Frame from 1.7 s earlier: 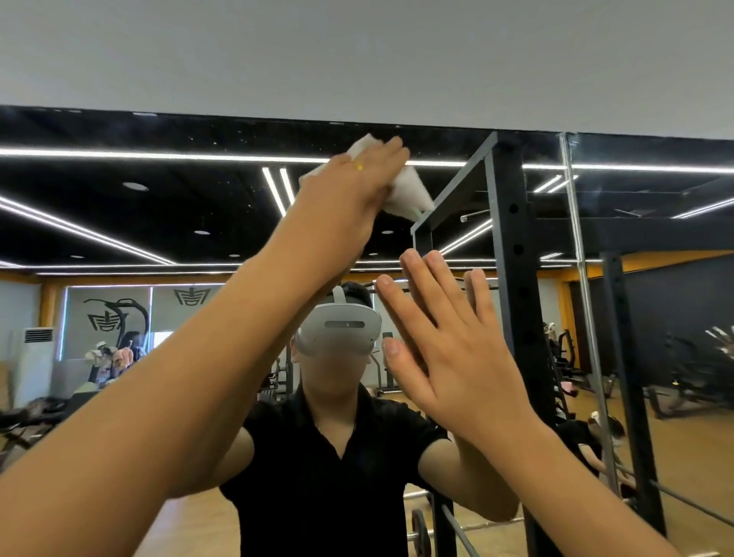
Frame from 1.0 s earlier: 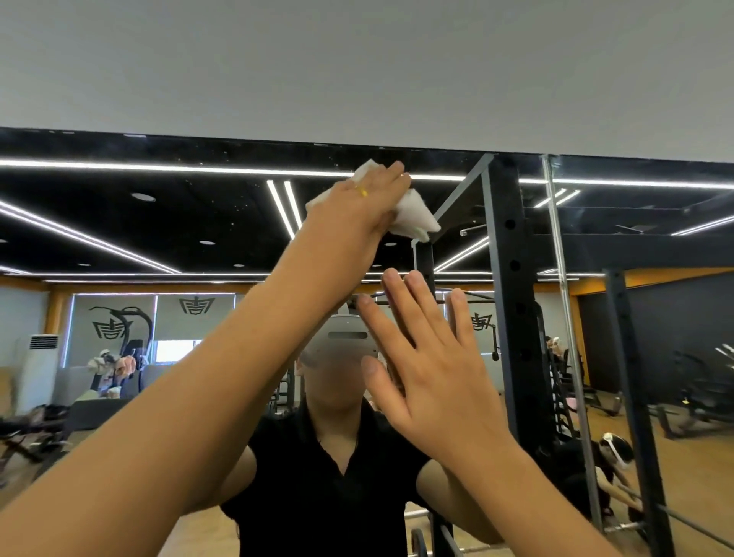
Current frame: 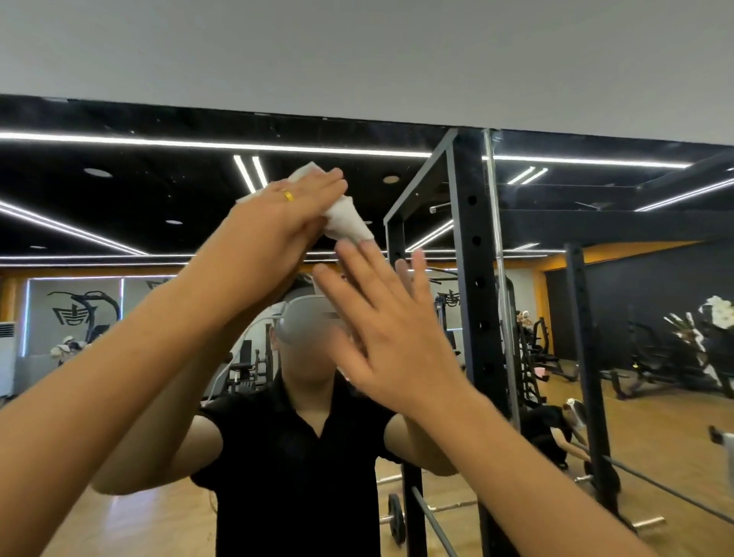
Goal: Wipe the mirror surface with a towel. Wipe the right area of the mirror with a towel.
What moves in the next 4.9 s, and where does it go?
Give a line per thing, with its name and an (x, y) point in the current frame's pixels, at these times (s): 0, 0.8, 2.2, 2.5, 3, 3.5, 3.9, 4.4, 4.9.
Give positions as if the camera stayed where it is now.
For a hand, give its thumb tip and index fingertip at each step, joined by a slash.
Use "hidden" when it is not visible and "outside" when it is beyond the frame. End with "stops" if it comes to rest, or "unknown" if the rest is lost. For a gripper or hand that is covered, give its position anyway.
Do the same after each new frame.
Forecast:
white folded towel: (321, 206) (372, 162) (317, 214) (374, 176) (447, 170) (416, 166) (388, 169) (426, 163) (439, 160)
left hand: (318, 222)/(337, 182) (360, 176)/(388, 117) (309, 238)/(332, 193) (377, 184)/(402, 173) (448, 166)/(467, 92) (405, 186)/(414, 146) (328, 233)/(319, 193) (321, 252)/(316, 206) (278, 340)/(272, 289)
right hand: (333, 319)/(327, 261) (424, 306)/(421, 250) (425, 305)/(422, 249) (423, 305)/(421, 249) (423, 303)/(419, 249) (475, 203)/(462, 160) (380, 188)/(395, 154) (438, 170)/(432, 149) (439, 151)/(446, 128)

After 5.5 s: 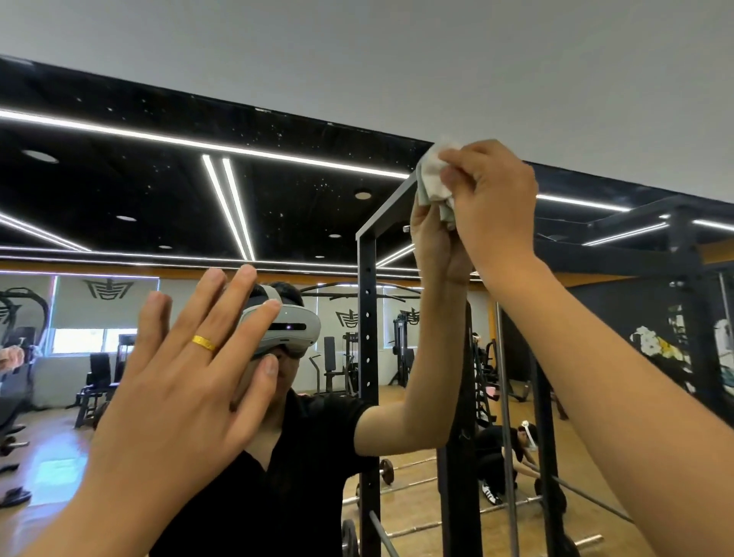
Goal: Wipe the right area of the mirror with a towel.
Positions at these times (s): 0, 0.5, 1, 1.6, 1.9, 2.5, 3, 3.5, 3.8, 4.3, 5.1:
white folded towel: (440, 179) (437, 180) (437, 193) (406, 247) (408, 189) (442, 279) (401, 287) (363, 290) (277, 304) (233, 291) (181, 292)
left hand: (265, 359)/(262, 303) (265, 361)/(263, 303) (268, 365)/(267, 304) (269, 364)/(267, 305) (270, 362)/(268, 302) (178, 413)/(189, 341) (162, 420)/(173, 349) (163, 425)/(176, 351) (163, 430)/(174, 352) (159, 430)/(177, 355) outside
right hand: (452, 167)/(446, 155) (443, 201)/(437, 160) (447, 204)/(439, 174) (427, 270)/(407, 237) (451, 202)/(400, 181) (451, 281)/(450, 251) (407, 291)/(411, 262) (368, 295)/(373, 261) (289, 328)/(286, 282) (248, 319)/(239, 272) (184, 322)/(171, 274)

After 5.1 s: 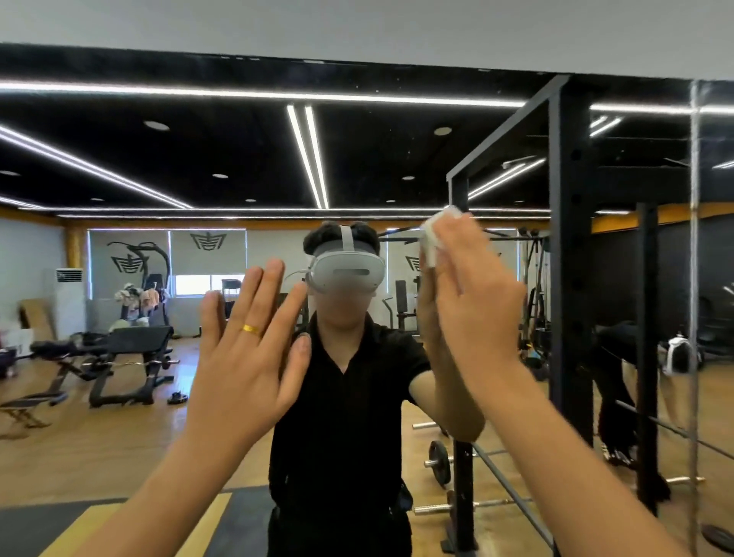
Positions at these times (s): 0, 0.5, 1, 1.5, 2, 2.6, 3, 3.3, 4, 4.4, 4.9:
white folded towel: (442, 233) (439, 228) (405, 209) (383, 236) (381, 229) (419, 173) (408, 162) (342, 216) (347, 201) (285, 219) (270, 221)
left hand: (299, 335)/(291, 281) (297, 337)/(291, 281) (296, 335)/(291, 281) (297, 337)/(292, 281) (296, 336)/(292, 283) (298, 336)/(294, 281) (298, 335)/(294, 280) (298, 337)/(298, 280) (130, 345)/(128, 288) stops
right hand: (441, 255)/(436, 220) (434, 251)/(436, 215) (409, 228)/(406, 199) (387, 265)/(380, 201) (391, 256)/(384, 207) (426, 199)/(424, 157) (413, 186)/(418, 148) (355, 248)/(345, 205) (358, 228)/(358, 183) (309, 246)/(295, 203) (284, 246)/(280, 204)

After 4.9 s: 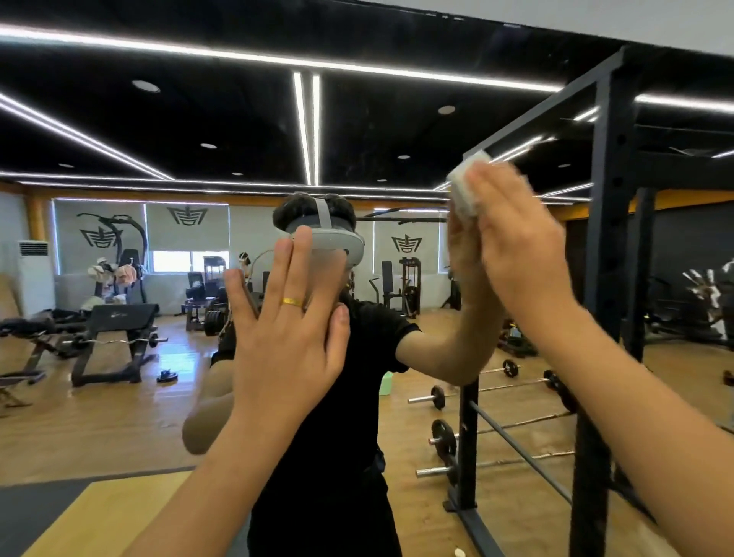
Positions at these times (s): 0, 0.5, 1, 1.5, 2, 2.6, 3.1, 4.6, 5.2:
white folded towel: (468, 184) (438, 180) (424, 191) (431, 200) (317, 186) (284, 148) (287, 207) (268, 229) (148, 193)
left hand: (334, 303)/(330, 246) (331, 303)/(326, 247) (334, 302)/(328, 246) (244, 308)/(243, 245) (203, 308)/(198, 248) (202, 307)/(200, 247) (201, 307)/(198, 247) (22, 347)/(43, 283) (17, 352)/(19, 286)
right hand: (483, 208)/(480, 167) (457, 212)/(450, 165) (422, 236)/(420, 180) (424, 229)/(443, 163) (328, 223)/(321, 168) (316, 192)/(284, 135) (317, 246)/(290, 190) (300, 280)/(267, 220) (192, 243)/(138, 182)

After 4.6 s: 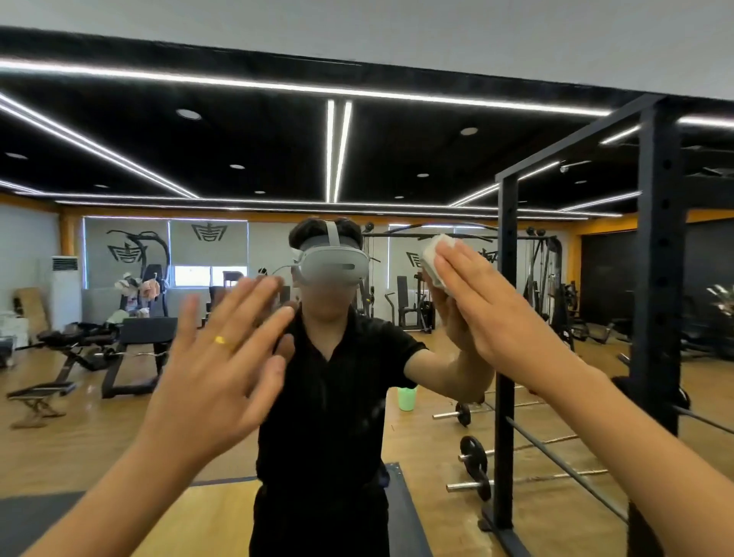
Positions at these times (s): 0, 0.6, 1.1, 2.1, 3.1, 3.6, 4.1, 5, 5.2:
white folded towel: (437, 260) (348, 232) (334, 229) (334, 191) (268, 226) (271, 224) (256, 226) (198, 206) (158, 232)
left hand: (274, 355)/(278, 304) (249, 359)/(249, 306) (249, 359)/(250, 306) (247, 359)/(250, 307) (249, 363)/(252, 308) (134, 358)/(106, 287) (45, 345)/(3, 283) outside outside
right hand: (464, 302)/(438, 252) (373, 271)/(350, 224) (366, 261)/(345, 219) (349, 227)/(341, 177) (280, 265)/(276, 216) (283, 257)/(279, 214) (270, 268)/(247, 213) (219, 253)/(210, 206) (190, 261)/(163, 219)

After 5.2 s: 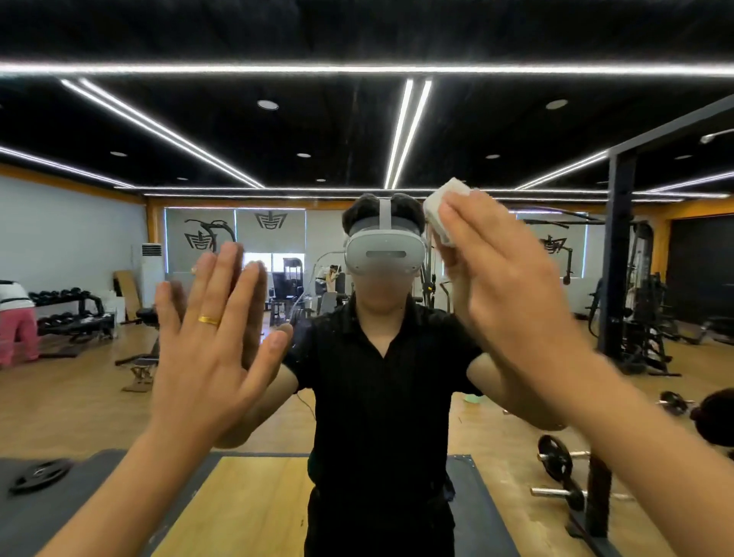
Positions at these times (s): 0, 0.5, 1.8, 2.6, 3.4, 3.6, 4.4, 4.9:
white folded towel: (445, 210) (401, 236) (330, 216) (401, 142) (318, 250) (316, 255) (285, 236) (258, 232)
left hand: (275, 320)/(242, 258) (273, 328)/(244, 261) (275, 326)/(245, 259) (274, 326)/(244, 259) (277, 319)/(242, 256) (274, 324)/(245, 258) (174, 341)/(159, 272) (173, 340)/(157, 272)
right hand: (476, 243)/(457, 196) (444, 289)/(402, 229) (389, 276)/(335, 227) (422, 194)/(396, 135) (355, 306)/(316, 252) (362, 310)/(318, 257) (323, 276)/(287, 225) (305, 278)/(261, 226)

